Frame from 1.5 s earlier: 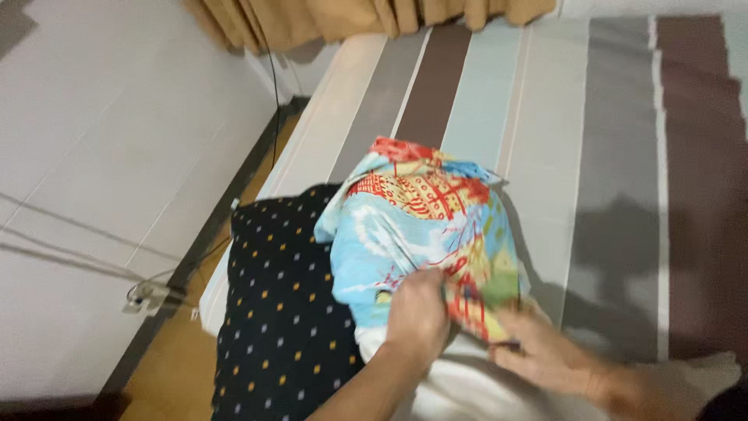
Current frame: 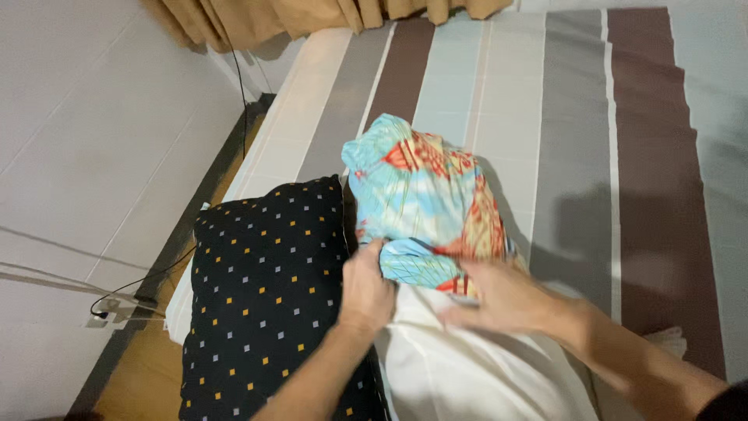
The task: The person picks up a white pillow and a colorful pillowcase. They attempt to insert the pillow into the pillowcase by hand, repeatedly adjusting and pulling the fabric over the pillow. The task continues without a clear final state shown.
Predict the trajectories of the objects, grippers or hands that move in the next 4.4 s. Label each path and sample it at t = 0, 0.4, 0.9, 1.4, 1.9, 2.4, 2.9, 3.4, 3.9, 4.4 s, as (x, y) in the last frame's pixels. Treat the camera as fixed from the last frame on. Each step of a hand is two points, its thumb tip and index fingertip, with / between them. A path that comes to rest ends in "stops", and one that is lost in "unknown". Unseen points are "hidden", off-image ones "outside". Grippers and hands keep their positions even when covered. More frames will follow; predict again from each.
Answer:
colorful patterned pillowcase: (423, 205) (408, 208) (416, 195) (450, 219) (410, 182) (421, 202) (414, 200) (413, 209) (412, 202) (399, 200)
white pillow: (467, 351) (470, 342) (490, 332) (443, 357) (459, 315) (458, 322) (458, 330) (451, 332) (455, 338) (454, 326)
left hand: (389, 261)/(394, 244) (397, 279)/(393, 251) (426, 288)/(422, 258) (400, 293)/(413, 277) (385, 255)/(373, 201) (406, 267)/(391, 236) (351, 159)/(348, 160) (375, 155)/(363, 158) (362, 198)/(365, 200) (371, 233)/(369, 230)
right hand: (447, 304)/(449, 269) (461, 269)/(447, 244) (465, 225)/(459, 201) (470, 303)/(464, 296) (455, 237)/(434, 210) (452, 257)/(440, 237) (430, 270)/(429, 232) (422, 281)/(429, 240) (431, 272)/(436, 233) (459, 234)/(451, 213)

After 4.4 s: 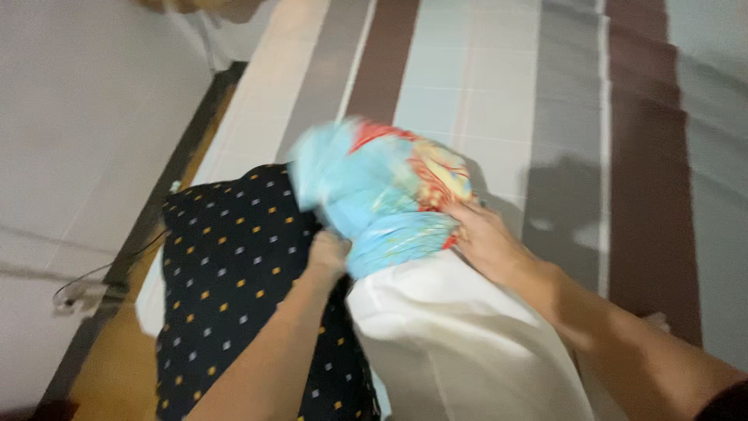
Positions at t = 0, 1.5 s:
colorful patterned pillowcase: (383, 193) (412, 209)
white pillow: (444, 327) (455, 361)
left hand: (353, 228)/(351, 224) (439, 322)/(446, 252)
right hand: (449, 233)/(440, 210) (456, 302)/(452, 281)

